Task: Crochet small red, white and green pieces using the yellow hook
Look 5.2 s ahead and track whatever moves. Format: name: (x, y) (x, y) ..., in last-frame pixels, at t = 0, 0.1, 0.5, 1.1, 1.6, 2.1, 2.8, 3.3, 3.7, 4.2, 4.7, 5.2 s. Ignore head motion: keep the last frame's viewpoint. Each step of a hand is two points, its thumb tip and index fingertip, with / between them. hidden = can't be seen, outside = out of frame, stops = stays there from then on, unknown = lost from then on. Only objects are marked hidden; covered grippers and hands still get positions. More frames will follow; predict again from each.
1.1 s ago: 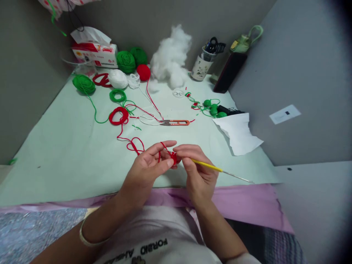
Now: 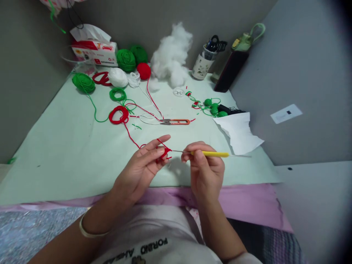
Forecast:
yellow crochet hook: (213, 154) (209, 156) (208, 152) (181, 189) (207, 165) (212, 155) (191, 180) (213, 170) (216, 157) (209, 168) (172, 197) (166, 199)
small red crochet piece with yarn: (166, 153) (168, 156) (173, 158) (172, 157) (176, 157) (168, 155) (172, 164) (171, 159) (173, 159) (162, 152) (153, 165) (152, 163)
left hand: (167, 149)/(169, 137) (170, 151)/(167, 134) (173, 154)/(175, 138) (173, 153)/(175, 142) (177, 155)/(176, 141) (170, 150)/(171, 137) (175, 155)/(171, 134) (173, 154)/(172, 137) (175, 152)/(176, 142) (166, 147)/(168, 139) (160, 158)/(158, 138) (159, 159)/(150, 134)
right hand: (195, 150)/(185, 152) (189, 152)/(179, 153) (191, 150)/(181, 152) (172, 166)/(162, 160) (180, 158)/(173, 154) (194, 152)/(185, 153) (177, 159)/(170, 153) (186, 162)/(176, 156) (195, 153)/(185, 154) (182, 157)/(174, 152) (160, 168)/(147, 162) (155, 169)/(140, 164)

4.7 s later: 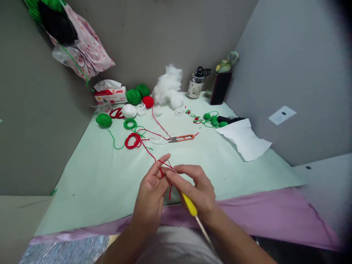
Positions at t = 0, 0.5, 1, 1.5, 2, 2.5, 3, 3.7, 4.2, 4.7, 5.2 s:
yellow crochet hook: (189, 203) (185, 206) (203, 177) (202, 164) (215, 187) (192, 206) (216, 176) (211, 193) (211, 174) (218, 188) (202, 194)
small red crochet piece with yarn: (169, 178) (169, 177) (174, 176) (172, 182) (173, 176) (174, 175) (175, 175) (180, 177) (179, 176) (176, 173) (179, 177)
left hand: (174, 171)/(169, 155) (173, 172)/(163, 153) (173, 174)/(165, 154) (172, 174)/(172, 159) (173, 174)/(173, 161) (176, 172)/(173, 160) (177, 172)/(172, 159) (183, 177)/(172, 154) (182, 175)/(169, 152) (179, 172)/(167, 154) (185, 176)/(164, 151)
right hand: (176, 180)/(165, 176) (172, 182)/(160, 178) (180, 173)/(172, 172) (191, 166)/(182, 172) (189, 180)/(180, 176) (179, 185)/(170, 178) (195, 171)/(188, 172) (188, 180)/(179, 177) (192, 172)/(184, 170) (191, 179)/(185, 175) (185, 179)/(177, 173)

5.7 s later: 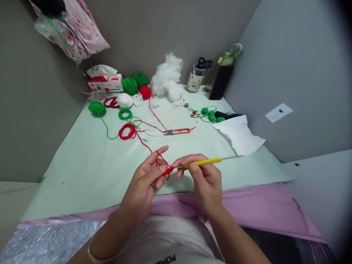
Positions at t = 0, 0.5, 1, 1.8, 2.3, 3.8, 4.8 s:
yellow crochet hook: (207, 162) (216, 171) (190, 196) (210, 159) (208, 159) (195, 191) (207, 159)
small red crochet piece with yarn: (168, 171) (171, 168) (171, 166) (170, 167) (174, 173) (175, 170) (178, 168)
left hand: (170, 163)/(168, 147) (173, 165)/(174, 153) (175, 164)/(173, 152) (172, 163)/(171, 152) (175, 165)/(176, 151) (176, 164)/(176, 152) (177, 166)/(174, 150)
right hand: (189, 162)/(180, 164) (192, 167)/(184, 166) (176, 175)/(167, 169) (194, 158)/(186, 161) (195, 160)/(186, 164) (179, 174)/(172, 166) (188, 158)/(182, 159)

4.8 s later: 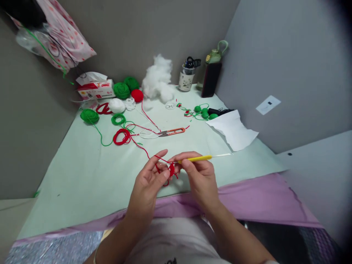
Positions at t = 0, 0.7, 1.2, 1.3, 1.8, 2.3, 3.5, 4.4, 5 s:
yellow crochet hook: (198, 158) (189, 197) (200, 165) (196, 171) (192, 176) (188, 182) (197, 158) (206, 166) (206, 163)
left hand: (170, 168)/(167, 151) (167, 165)/(158, 148) (172, 164)/(168, 153) (171, 163)/(166, 152) (166, 162)/(159, 148) (169, 163)/(158, 146) (171, 165)/(167, 156) stops
right hand: (180, 159)/(174, 161) (172, 181)/(160, 175) (177, 162)/(169, 162) (175, 168)/(165, 166) (174, 168)/(163, 164) (173, 168)/(163, 163) (180, 158)/(173, 159) (185, 163)/(177, 163) (189, 162)/(180, 164)

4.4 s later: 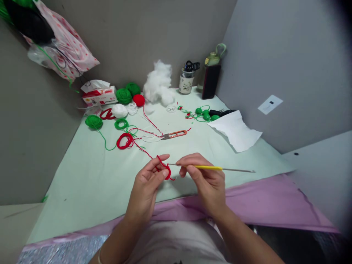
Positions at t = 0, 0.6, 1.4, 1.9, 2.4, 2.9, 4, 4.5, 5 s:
yellow crochet hook: (208, 168) (208, 165) (205, 163) (206, 163) (205, 164) (201, 161) (200, 163) (201, 169) (207, 161)
small red crochet piece with yarn: (168, 172) (168, 174) (171, 178) (171, 178) (171, 179) (173, 180) (174, 174) (172, 176) (169, 176)
left hand: (171, 167)/(168, 155) (171, 169)/(168, 157) (172, 171)/(167, 154) (172, 171)/(168, 157) (172, 172)/(165, 153) (173, 174)/(166, 153) (173, 171)/(169, 153) (173, 170)/(165, 150) (170, 170)/(167, 154)
right hand: (187, 165)/(179, 165) (190, 164)/(182, 167) (190, 165)/(181, 168) (190, 165)/(183, 169) (189, 166)/(181, 169) (190, 162)/(184, 168) (185, 162)/(178, 164) (183, 168)/(177, 169) (193, 160)/(189, 164)

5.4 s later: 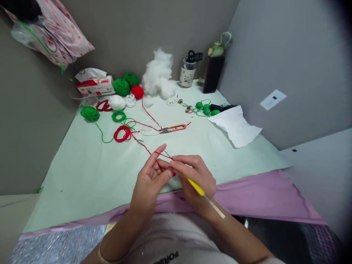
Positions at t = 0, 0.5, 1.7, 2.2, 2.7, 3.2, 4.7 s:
yellow crochet hook: (195, 186) (207, 171) (202, 173) (202, 161) (205, 156) (209, 174) (205, 173)
left hand: (174, 166)/(166, 145) (169, 162)/(166, 146) (173, 163)/(166, 146) (176, 163)/(172, 151) (172, 164)/(169, 152) (171, 164)/(168, 153) (172, 169)/(169, 156)
right hand: (177, 169)/(169, 163) (183, 170)/(172, 167) (180, 166)/(172, 164) (184, 159)/(178, 161) (191, 156)/(183, 159) (185, 169)/(176, 169) (181, 172)/(174, 171)

